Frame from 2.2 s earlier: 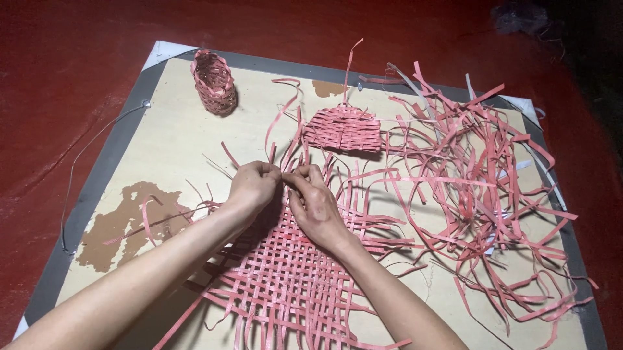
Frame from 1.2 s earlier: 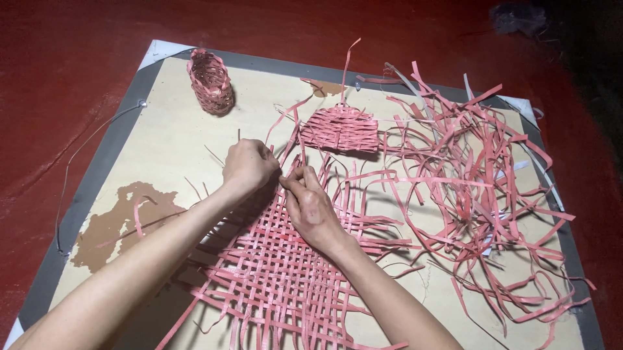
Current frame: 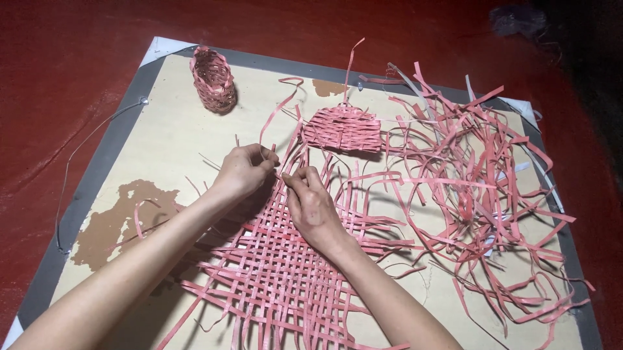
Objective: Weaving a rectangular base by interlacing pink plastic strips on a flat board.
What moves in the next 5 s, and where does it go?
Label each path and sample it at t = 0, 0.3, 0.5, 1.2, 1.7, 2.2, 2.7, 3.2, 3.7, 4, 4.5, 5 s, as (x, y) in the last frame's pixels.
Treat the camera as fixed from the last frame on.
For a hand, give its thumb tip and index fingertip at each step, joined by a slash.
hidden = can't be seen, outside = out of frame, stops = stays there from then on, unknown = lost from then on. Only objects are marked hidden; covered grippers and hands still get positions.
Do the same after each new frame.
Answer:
pink woven rectangular base: (287, 261) (287, 262) (286, 262) (288, 261) (287, 261) (288, 261) (285, 259) (285, 261) (284, 263) (292, 260) (298, 268) (291, 262)
left hand: (271, 166)/(277, 164) (273, 165)/(284, 163) (272, 171)/(281, 169) (276, 165)/(277, 169) (275, 149)/(279, 176) (262, 169)/(281, 156) (266, 169)/(261, 170) (261, 176)/(257, 179) (264, 181)/(256, 181) (254, 182)/(250, 168) (294, 240)/(300, 194) (303, 249)/(290, 187)
right hand: (289, 192)/(281, 184) (290, 195)/(280, 185) (289, 195)/(281, 184) (289, 196)/(281, 189) (290, 195)/(282, 186) (289, 194)/(280, 187) (290, 196)/(280, 185) (290, 196)/(281, 183) (288, 197)/(279, 187) (316, 179)/(298, 170) (329, 239)/(332, 209) (312, 238)/(330, 197)

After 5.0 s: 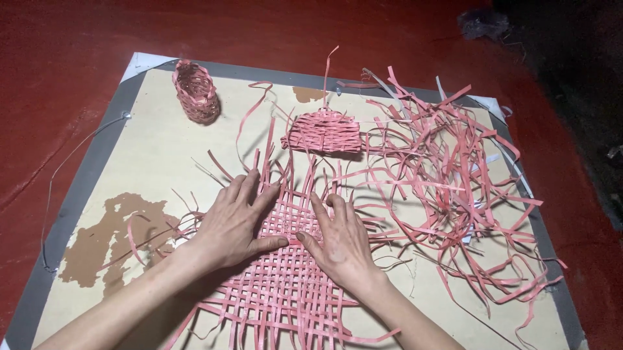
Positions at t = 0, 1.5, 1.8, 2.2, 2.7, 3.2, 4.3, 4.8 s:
left hand: (292, 247)/(275, 189) (293, 239)/(274, 191) (292, 239)/(263, 190) (290, 238)/(255, 196) (289, 238)/(259, 200) (289, 241)/(261, 206) (283, 236)/(263, 183) (279, 236)/(268, 196)
right hand: (299, 235)/(314, 195) (300, 235)/(309, 200) (302, 236)/(303, 203) (301, 236)/(303, 205) (301, 237)/(305, 207) (300, 234)/(307, 213) (303, 235)/(300, 191) (307, 237)/(295, 199)

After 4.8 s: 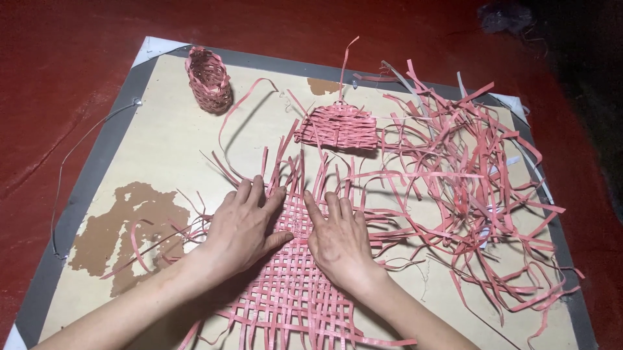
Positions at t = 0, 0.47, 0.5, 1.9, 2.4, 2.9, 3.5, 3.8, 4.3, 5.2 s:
pink woven rectangular base: (290, 259) (295, 257) (295, 257) (304, 271) (303, 268) (302, 264) (297, 266) (300, 266) (300, 263) (311, 289)
left hand: (292, 234)/(281, 192) (296, 232)/(282, 194) (295, 232)/(281, 194) (304, 245)/(282, 202) (312, 243)/(287, 201) (309, 237)/(284, 200) (304, 237)/(282, 198) (305, 238)/(283, 200) (307, 235)/(285, 198) (240, 316)/(243, 265)
right hand: (320, 236)/(308, 197) (317, 233)/(313, 200) (316, 233)/(313, 201) (375, 248)/(360, 233) (319, 244)/(319, 213) (316, 241)/(311, 202) (309, 233)/(310, 205) (310, 233)/(312, 207) (311, 229)/(312, 205) (416, 317)/(402, 288)

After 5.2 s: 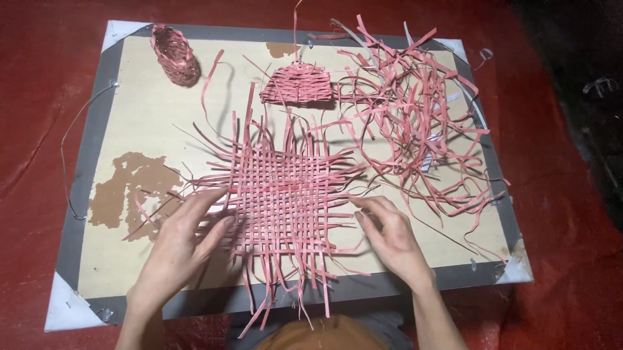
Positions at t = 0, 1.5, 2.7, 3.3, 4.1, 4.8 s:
left hand: (231, 221)/(228, 189) (190, 286)/(201, 268) (227, 284)/(231, 272) (222, 285)/(224, 262) (187, 276)/(187, 240) (225, 169)/(236, 150)
right hand: (360, 212)/(352, 197) (239, 213)/(221, 187) (240, 208)/(230, 185) (239, 207)/(229, 183) (238, 207)/(227, 178) (243, 210)/(238, 185)

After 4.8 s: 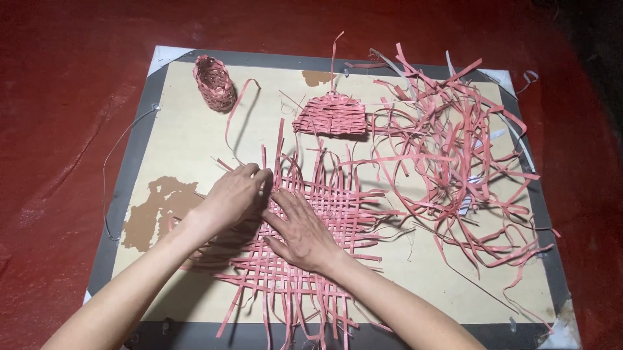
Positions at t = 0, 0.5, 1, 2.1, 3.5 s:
left hand: (252, 195)/(264, 176) (268, 204)/(272, 177) (266, 205)/(269, 179) (265, 204)/(268, 185) (261, 207)/(284, 182)
right hand: (266, 241)/(263, 215) (267, 234)/(268, 214) (295, 214)/(304, 184) (302, 212)/(310, 187) (301, 213)/(302, 182)

